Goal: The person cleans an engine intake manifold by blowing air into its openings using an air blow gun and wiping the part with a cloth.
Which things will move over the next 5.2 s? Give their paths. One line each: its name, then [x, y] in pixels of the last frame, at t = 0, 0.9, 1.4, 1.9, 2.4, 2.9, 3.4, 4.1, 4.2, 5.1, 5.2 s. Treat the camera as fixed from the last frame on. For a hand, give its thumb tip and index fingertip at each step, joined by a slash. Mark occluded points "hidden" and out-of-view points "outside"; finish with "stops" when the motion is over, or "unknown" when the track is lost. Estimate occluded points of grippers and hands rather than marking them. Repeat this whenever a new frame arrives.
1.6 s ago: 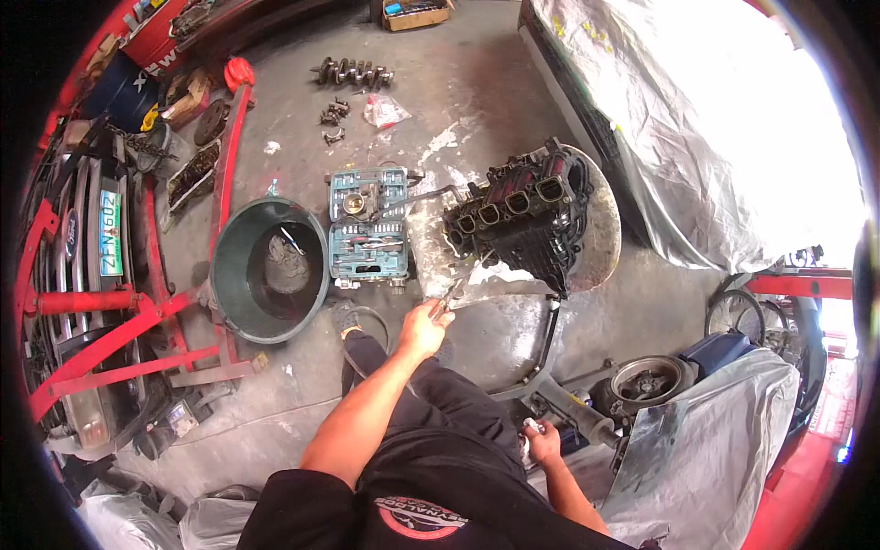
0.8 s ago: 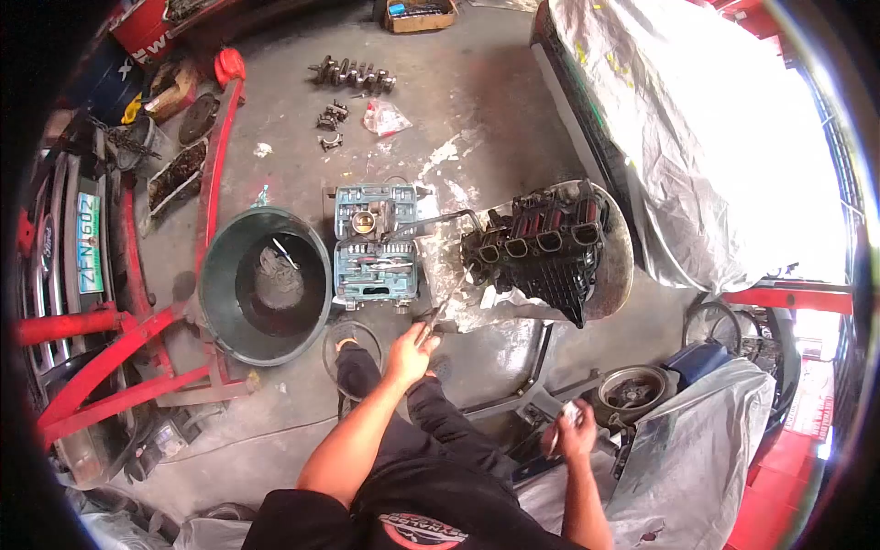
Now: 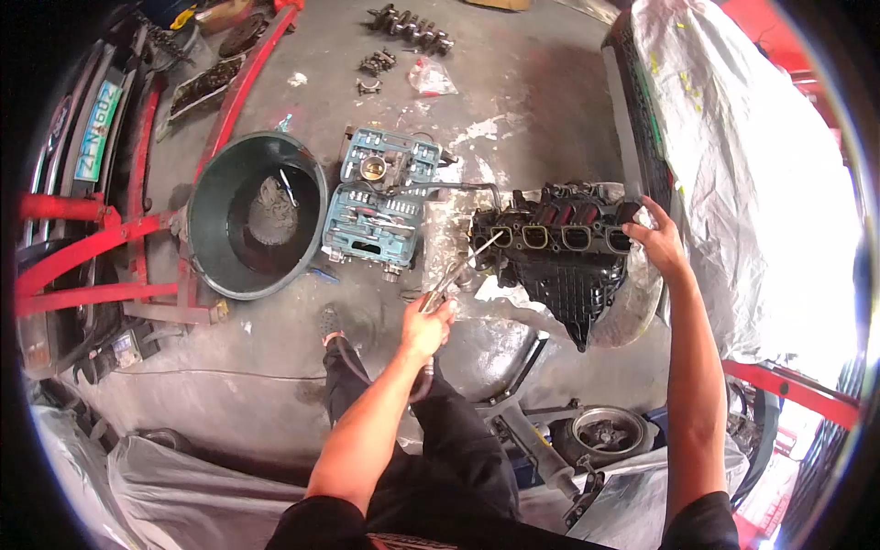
metal air blow gun with hose: [450, 279] [446, 283] [444, 299] [448, 298] [453, 293] [464, 265] [453, 299] [483, 303] [479, 292] [450, 287] [489, 246]
left hand: [454, 302]/[453, 301] [440, 307]/[442, 301] [439, 335]/[439, 328] [446, 328]/[448, 324] [448, 316]/[451, 318] [469, 274]/[473, 281] [450, 327]/[453, 322] [477, 333]/[479, 335] [478, 321]/[479, 324] [456, 325]/[452, 320] [488, 277]/[484, 279]

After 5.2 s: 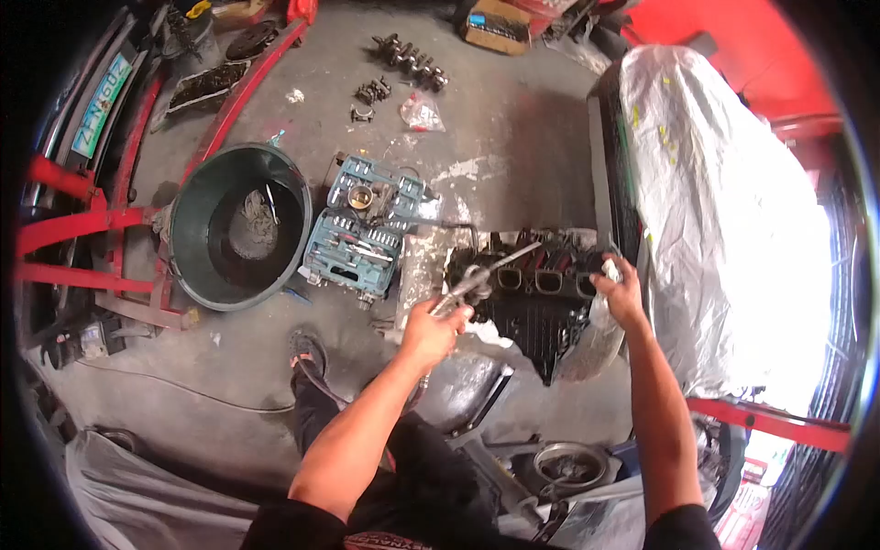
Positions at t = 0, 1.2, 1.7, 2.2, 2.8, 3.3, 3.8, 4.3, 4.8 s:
metal air blow gun with hose: [472, 282] [444, 250] [458, 256] [486, 280] [516, 293] [502, 281] [524, 296] stops
crumpled white cloth: [608, 272] [579, 320] [580, 322] [575, 337] [563, 339] [541, 348] [533, 358] stops
black engine intake manifold: [536, 296] [526, 284] [522, 285] [521, 289] [521, 294] [515, 297] [533, 312] [536, 324] [541, 323]
left hand: [469, 310]/[464, 312] [426, 272]/[420, 273] [447, 285]/[438, 281] [456, 311]/[442, 305] [488, 338]/[466, 302] [464, 321]/[444, 294] [470, 327]/[451, 302] [461, 330]/[445, 318] [460, 344]/[439, 310]
right hand: [593, 279]/[605, 258] [562, 322]/[583, 295] [573, 315]/[592, 299] [568, 328]/[601, 296] [554, 332]/[596, 311] [536, 342]/[585, 321] [525, 354]/[575, 340] [518, 363]/[569, 348] [519, 363]/[569, 340]

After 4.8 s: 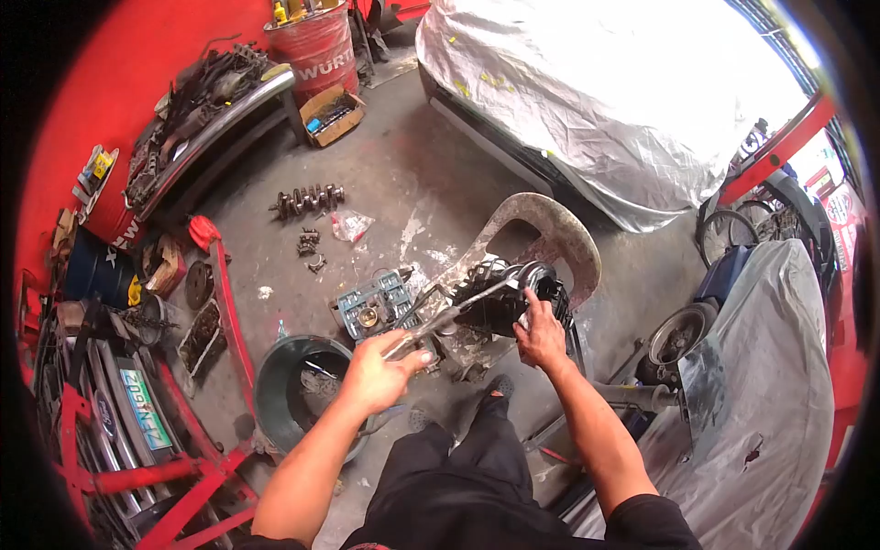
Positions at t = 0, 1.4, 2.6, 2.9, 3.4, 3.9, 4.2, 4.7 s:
metal air blow gun with hose: [440, 320] [459, 400] [463, 392] [468, 379] [467, 359] [462, 379] [461, 395] [466, 374]
crumpled white cloth: [524, 322] [522, 312] [521, 280] [513, 291] stops
black engine intake manifold: [506, 297] [478, 312] [496, 311] stops
left hand: [432, 358]/[420, 352] [466, 417]/[458, 414] [467, 412]/[455, 403] [470, 396]/[459, 391] [473, 373]/[463, 368] [467, 395]/[457, 385] [467, 415]/[455, 406] [472, 391]/[464, 384]
right hand: [517, 327]/[530, 290] [498, 287]/[496, 252] [495, 263]/[501, 249] [487, 277]/[497, 261] [483, 281]/[495, 250] [486, 279]/[498, 250] [484, 278]/[496, 251] [482, 274]/[494, 244]

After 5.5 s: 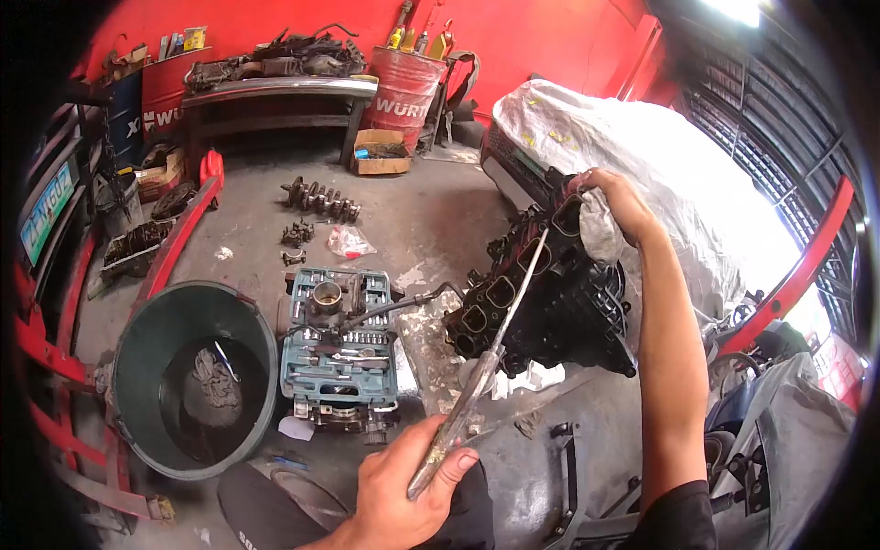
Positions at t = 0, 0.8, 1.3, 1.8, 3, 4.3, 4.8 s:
metal air blow gun with hose: [483, 371] [558, 262] [517, 359] [537, 345] [416, 400] [421, 406] [425, 409]
black engine intake manifold: [550, 286] [566, 300] [551, 291] [543, 291] [529, 292] stops
left hand: [472, 450]/[455, 421] [562, 303]/[525, 312] [508, 428]/[485, 392] [527, 407]/[505, 376] [418, 450]/[407, 428] [414, 454]/[405, 439] [423, 451]/[415, 434]
right hand: [590, 182]/[572, 189] [590, 185]/[574, 189] [602, 184]/[577, 190] [604, 182]/[574, 185] [571, 171]/[551, 178] [563, 171]/[545, 172] [573, 167]/[557, 172]

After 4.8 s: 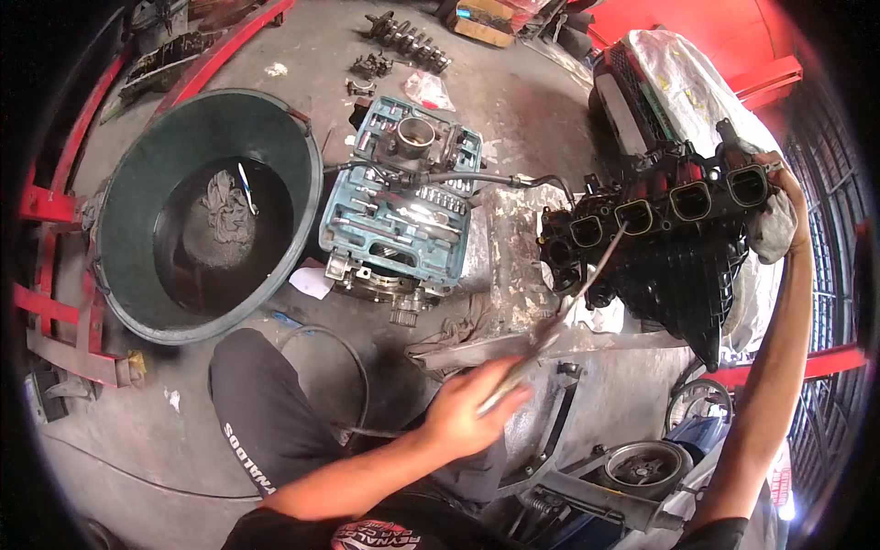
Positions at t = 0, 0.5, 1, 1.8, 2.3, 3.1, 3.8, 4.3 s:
metal air blow gun with hose: [547, 334] [501, 302] [494, 284] [510, 294] [529, 353] [545, 382] [570, 334] [586, 312]
crumpled white cloth: [773, 228] [772, 230] [771, 229] [770, 266] [765, 264] [756, 255] stops
black engine intake manifold: [667, 245] [670, 247] [666, 247] [664, 264] [671, 260] [666, 258] [677, 259] [673, 269]
left hand: [528, 389]/[520, 361] [491, 323]/[486, 338] [498, 311]/[481, 327] [499, 325]/[492, 326] [528, 390]/[515, 370] [531, 414]/[521, 388] [553, 358]/[537, 373] [578, 335]/[563, 341]
right hand: [775, 166]/[757, 156] [775, 173]/[758, 160] [773, 173]/[757, 161] [773, 215]/[769, 205] [771, 217]/[767, 203] [767, 212]/[766, 205] [772, 220]/[771, 204] [772, 219]/[781, 210]

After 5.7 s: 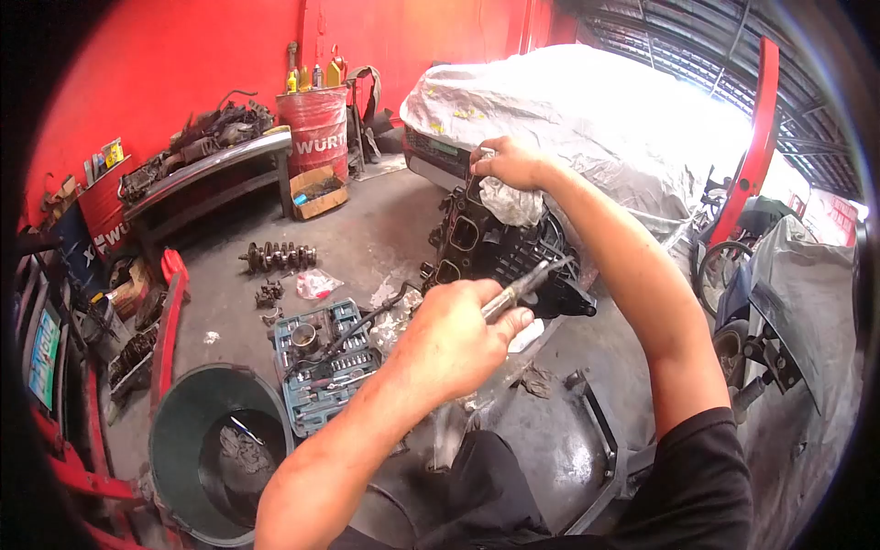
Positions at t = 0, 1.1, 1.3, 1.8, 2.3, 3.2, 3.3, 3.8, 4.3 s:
metal air blow gun with hose: [520, 287] [309, 115] [521, 56] [548, 92] [515, 96] [587, 123] [598, 123] [598, 136] [606, 130]
crumpled white cloth: [510, 201] [527, 169] [555, 179] [595, 240] [583, 254] [591, 239] [591, 235] [612, 227] [583, 218]
black engine intake manifold: [506, 250] [528, 210] [544, 211] [544, 207] [534, 215] [533, 194] [535, 189] [549, 181] [551, 193]
left hand: [519, 313]/[494, 310] [236, 75]/[250, 104] [535, 3]/[498, 39] [552, 59]/[542, 69] [522, 66]/[507, 80] [607, 122]/[588, 118] [610, 119]/[593, 115] [625, 135]/[607, 132] [627, 128]/[610, 126]
right hand: [476, 174]/[476, 159] [513, 166]/[529, 157] [541, 174]/[553, 173] [594, 232]/[601, 245] [591, 254]/[589, 254] [599, 238]/[595, 238] [598, 234]/[593, 233] [611, 219]/[610, 225] [593, 228]/[565, 206]

